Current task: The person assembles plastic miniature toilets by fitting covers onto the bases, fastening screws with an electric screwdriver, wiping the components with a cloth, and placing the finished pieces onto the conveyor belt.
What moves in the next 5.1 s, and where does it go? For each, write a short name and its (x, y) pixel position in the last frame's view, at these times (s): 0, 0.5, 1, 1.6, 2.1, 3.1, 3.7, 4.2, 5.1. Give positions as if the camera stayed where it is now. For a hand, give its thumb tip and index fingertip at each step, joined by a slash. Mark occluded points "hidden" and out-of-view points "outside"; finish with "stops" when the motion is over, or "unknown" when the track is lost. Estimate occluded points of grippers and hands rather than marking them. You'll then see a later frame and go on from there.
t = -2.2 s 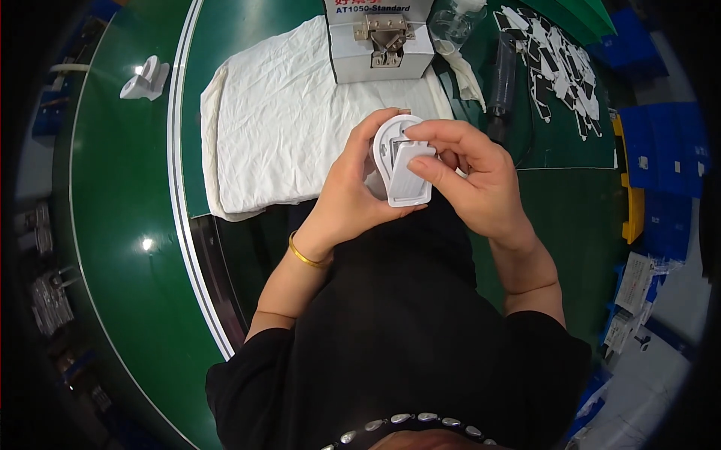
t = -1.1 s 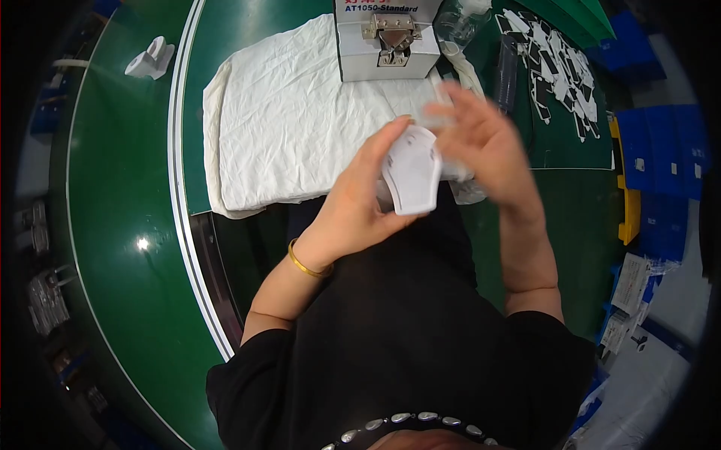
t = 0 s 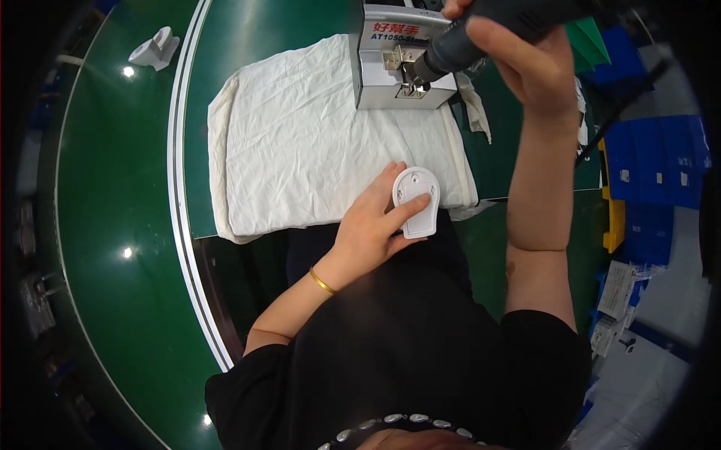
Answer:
white plastic miniature toilet: (416, 201) (418, 201) (418, 201) (418, 201) (418, 202) (134, 135) (143, 95) stops
white plastic miniature toilet: hidden hidden hidden (209, 430) (209, 430) (209, 430) (209, 430) (180, 398) (468, 186)
black electric screwdriver: (496, 25) (469, 38) (536, 169) (509, 174) (562, 124) (508, 106) hidden hidden (516, 113)
left hand: (416, 234)/(427, 200) (417, 233)/(430, 197) (418, 235)/(429, 198) (418, 233)/(431, 198) (417, 227)/(432, 198) (154, 137)/(139, 149) (207, 402)/(171, 394) (183, 377)/(162, 374) (451, 224)/(459, 154)
right hand: outside outside (529, 155)/(552, 70) (480, 161)/(513, 102) (567, 93)/(561, 60) (497, 99)/(505, 89) (480, 108)/(485, 73) (465, 132)/(466, 97) (478, 136)/(453, 123)

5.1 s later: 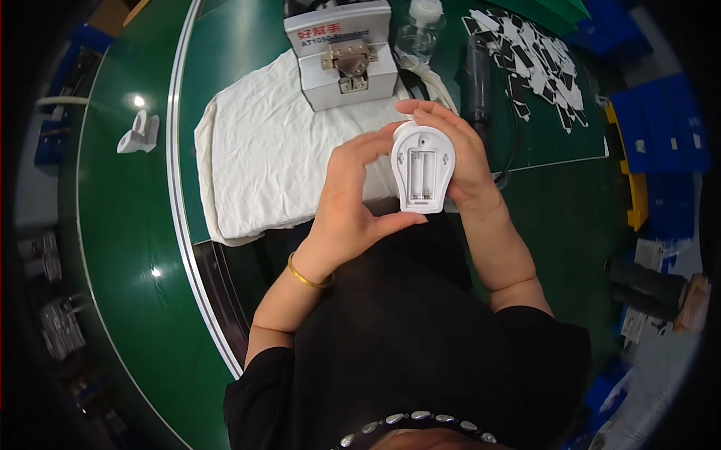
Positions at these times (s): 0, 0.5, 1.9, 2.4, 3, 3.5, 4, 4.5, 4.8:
white plastic miniature toilet: (422, 166) (415, 153) (378, 166) (386, 178) (372, 177) (363, 181) (353, 179) (366, 187) (367, 190)
white plastic battery cover: hidden hidden (391, 168) (384, 191) (375, 201) (365, 188) (354, 186) (371, 194) (371, 196)
black electric screwdriver: (479, 81) (479, 81) (479, 81) (479, 81) (479, 81) (479, 81) (502, 80) outside (341, 20)
left hand: (410, 209)/(394, 135) (431, 203)/(392, 99) (402, 206)/(349, 119) (402, 216)/(348, 120) (368, 195)/(335, 122) (389, 227)/(333, 131) (380, 220)/(321, 129) (382, 225)/(354, 161) (384, 226)/(349, 160)
right hand: (422, 113)/(397, 106) (500, 95)/(497, 89) (413, 152)/(402, 128) (398, 175)/(386, 161) (376, 182)/(376, 121) (410, 135)/(409, 92) (501, 65)/(485, 55) outside (309, 3)/outside

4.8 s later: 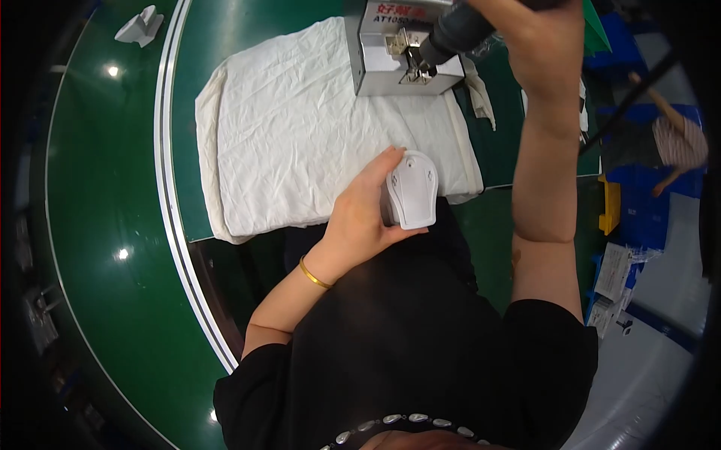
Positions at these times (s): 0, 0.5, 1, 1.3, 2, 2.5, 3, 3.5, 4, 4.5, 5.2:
black electric screwdriver: (479, 19) (537, 101) (549, 171) (542, 172) (548, 175) (579, 161) (560, 94) (542, 95) stops
small white wiping cloth: (479, 94) (479, 94) (479, 94) (479, 94) (479, 94) (479, 94) (479, 94) (479, 94) (492, 115) (412, 154) (403, 144)
left hand: (421, 227)/(399, 157) (416, 221)/(380, 137) (419, 220)/(380, 133) (421, 218)/(381, 135) (422, 218)/(386, 138) (419, 219)/(382, 132) (412, 222)/(379, 135) stops
right hand: outside (514, 25)/outside (567, 170)/(570, 71) (549, 177)/(557, 72) (478, 183)/(515, 74) (472, 146)/(505, 74) (547, 79)/(548, 83) (487, 73)/(493, 77) (492, 105)/(482, 99) (423, 156)/(422, 145) (421, 168)/(411, 158)

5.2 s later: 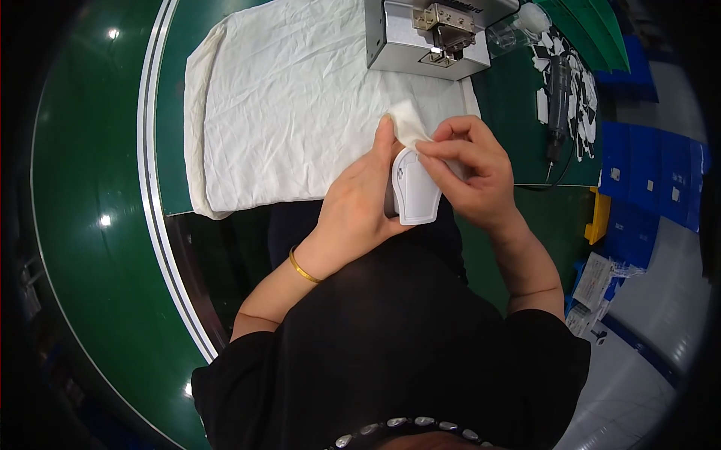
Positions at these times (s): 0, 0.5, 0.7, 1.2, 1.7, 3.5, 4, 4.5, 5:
white plastic miniature toilet: (415, 186) (419, 183) (417, 184) (417, 185) (416, 185) (414, 172) stops
small white wiping cloth: (417, 129) (413, 132) (415, 135) (397, 152) (398, 144) (426, 196) (426, 199) (435, 222) (428, 232)
right hand: (431, 157)/(421, 145) (427, 149)/(419, 137) (425, 149)/(417, 138) (416, 159)/(410, 145) (418, 153)/(412, 145) (429, 218)/(425, 211) (424, 224)/(423, 219) (425, 224)/(426, 216) (424, 221)/(426, 212)

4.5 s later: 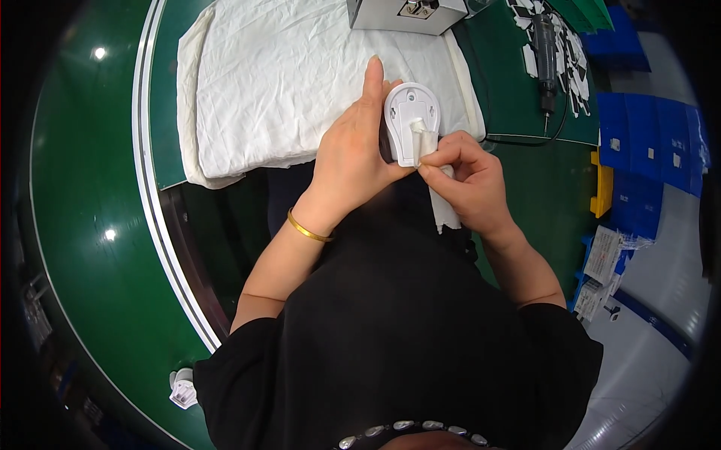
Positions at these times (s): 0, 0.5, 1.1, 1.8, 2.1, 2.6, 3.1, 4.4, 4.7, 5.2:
white plastic miniature toilet: (410, 124) (408, 123) (407, 123) (401, 124) (378, 100) (335, 95) (77, 149) (99, 20) stops
white plastic miniature toilet: (182, 388) (182, 388) (182, 388) (182, 388) (182, 388) (182, 388) (182, 388) (129, 260) (639, 203) (462, 110)
white plastic battery cover: (411, 130) (409, 133) (409, 131) (409, 131) (361, 95) hidden hidden hidden hidden hidden
white plastic battery cover: (530, 61) (530, 61) (530, 61) (530, 61) (530, 61) (530, 61) (530, 61) (530, 61) (524, 49) (556, 88)
small white wiping cloth: (435, 174) (429, 185) (426, 176) (490, 49) (499, 51) stops
left hand: (416, 153)/(372, 57) (413, 153)/(370, 59) (416, 156)/(367, 59) (411, 164)/(369, 55) (414, 148)/(311, 46) (282, 121)/(305, 76) (114, 133)/(94, 147) (99, 226)/(91, 209) (200, 86)/(241, 51) (370, 50)/(391, 48)
right hand: (425, 174)/(425, 164) (423, 170)/(424, 160) (422, 165)/(423, 156) (490, 45)/(496, 35) (409, 160)/(409, 109) (357, 134)/(346, 82) (387, 124)/(375, 97) (522, 63)/(532, 45) (505, 53)/(514, 50) (522, 66)/(531, 42)

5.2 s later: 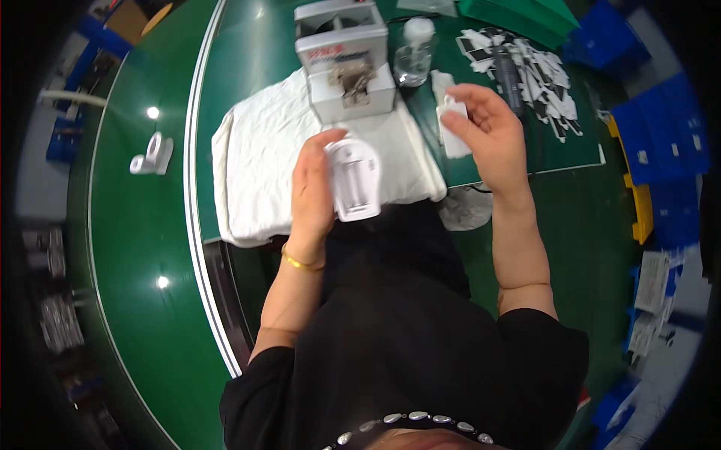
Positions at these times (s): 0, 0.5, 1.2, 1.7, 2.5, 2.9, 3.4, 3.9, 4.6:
white plastic miniature toilet: (354, 179) (357, 186) (357, 186) (354, 187) (362, 203) (362, 187) (368, 193) (376, 197) (380, 198)
white plastic battery cover: (454, 127) (368, 183) (350, 193) (342, 195) (361, 218) (359, 194) (368, 199) (372, 204) (369, 205)
black electric screwdriver: (508, 80) (508, 80) (508, 80) (508, 80) (508, 80) (508, 80) (514, 92) (406, 13) (392, 0)
left hand: (316, 146)/(341, 137) (325, 147)/(353, 144) (328, 148)/(352, 143) (325, 150)/(343, 141) (361, 208)/(349, 162) (381, 225)/(344, 154) (386, 225)/(350, 163) (385, 226)/(380, 184) (390, 228)/(382, 184)
right hand: (443, 118)/(446, 91) (374, 182)/(367, 153) (366, 185)/(364, 165) (379, 168)/(367, 132) (368, 194)/(373, 145) (396, 153)/(400, 117) (503, 89)/(510, 95) (371, 0)/outside (339, 16)/outside

